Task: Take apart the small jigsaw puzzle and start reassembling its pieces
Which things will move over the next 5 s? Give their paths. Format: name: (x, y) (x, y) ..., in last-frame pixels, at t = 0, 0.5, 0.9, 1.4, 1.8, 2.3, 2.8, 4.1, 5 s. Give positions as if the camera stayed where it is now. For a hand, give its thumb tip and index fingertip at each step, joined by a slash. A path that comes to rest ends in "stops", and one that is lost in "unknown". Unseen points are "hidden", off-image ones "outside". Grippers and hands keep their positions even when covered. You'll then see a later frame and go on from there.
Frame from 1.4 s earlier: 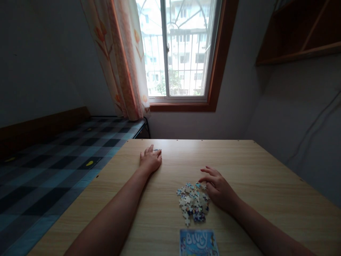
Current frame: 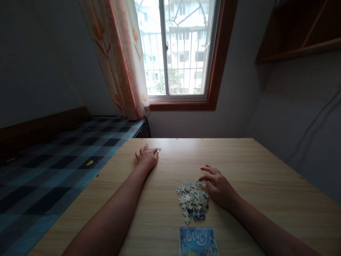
left hand: (157, 152)/(157, 150) (156, 151)/(156, 149) (156, 150)/(156, 150) (150, 149)/(150, 149) (150, 150)/(149, 151) (151, 149)/(151, 150) (156, 150)/(155, 150) (150, 151)/(151, 150) (165, 159)/(166, 163)

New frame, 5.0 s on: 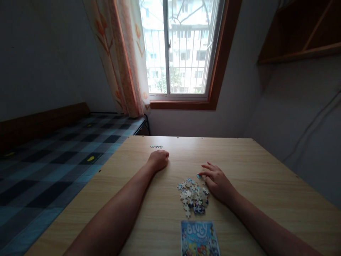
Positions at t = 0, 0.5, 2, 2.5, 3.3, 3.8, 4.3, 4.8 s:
light blue jigsaw piece: (199, 176) (198, 171) (168, 149) (166, 148) stops
left hand: (166, 157)/(167, 160) (164, 156)/(165, 159) (167, 157)/(168, 161) (167, 158)/(168, 161) (167, 157)/(168, 160) (167, 157)/(168, 160) (167, 158)/(168, 161) (176, 166)/(176, 167)
right hand: (206, 178)/(198, 176) (207, 173)/(199, 170) (171, 149)/(168, 150) (171, 149)/(167, 150) (172, 150)/(164, 149) (172, 150)/(164, 146) (180, 144)/(179, 134) (197, 168)/(193, 159)

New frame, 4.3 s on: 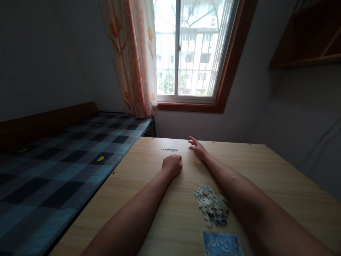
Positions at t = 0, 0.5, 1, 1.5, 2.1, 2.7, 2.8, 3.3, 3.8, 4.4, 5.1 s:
pale blue patterned jigsaw piece: hidden hidden hidden hidden (202, 190) (207, 180) (207, 180) (200, 177) (173, 159) (161, 157) (163, 155)
left hand: (180, 160)/(180, 164) (190, 169)/(190, 171) (196, 183)/(187, 178) (193, 189)/(188, 181) (196, 183)/(188, 179) (195, 182)/(188, 179) (195, 179)/(191, 177) (200, 175)/(200, 177) (174, 159)/(176, 160) (158, 156)/(161, 155) (161, 154)/(163, 155)
right hand: (191, 147)/(190, 136) (213, 173)/(207, 163) (214, 186)/(207, 184) (207, 191)/(204, 188) (208, 191)/(206, 190) (215, 174)/(210, 174) (219, 169)/(213, 168) (222, 169)/(216, 169) (224, 169)/(218, 170) stops

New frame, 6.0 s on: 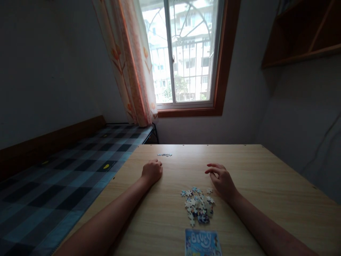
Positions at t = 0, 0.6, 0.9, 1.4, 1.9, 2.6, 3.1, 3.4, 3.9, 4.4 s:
pale blue patterned jigsaw piece: (162, 159) (154, 156) (155, 156) (156, 156) (156, 156) (156, 155) hidden hidden hidden (155, 155)
left hand: (160, 166)/(161, 167) (153, 158)/(154, 156) (153, 158)/(156, 156) (154, 158)/(156, 156) (154, 158)/(156, 156) (158, 160)/(160, 156) (159, 159)/(160, 155) (164, 160)/(164, 155) stops

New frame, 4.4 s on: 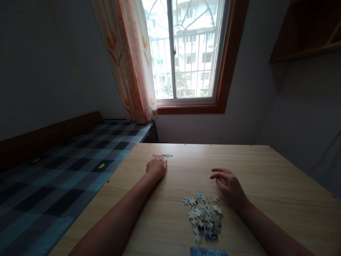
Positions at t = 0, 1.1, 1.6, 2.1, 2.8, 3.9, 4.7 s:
left hand: (165, 161)/(163, 157) (171, 162)/(169, 158) (174, 162)/(171, 155) (175, 162)/(171, 155) (172, 163)/(168, 158) (174, 160)/(171, 155) (153, 156)/(153, 155)

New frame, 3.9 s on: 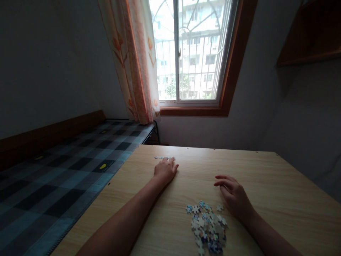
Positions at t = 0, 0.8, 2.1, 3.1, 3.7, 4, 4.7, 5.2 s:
left hand: (176, 164)/(173, 158) (155, 158)/(156, 158) (161, 158)/(161, 158) (166, 160)/(166, 158) (160, 158)/(161, 157) (160, 158)/(161, 157) (152, 157)/(154, 154) (156, 158)/(155, 157)

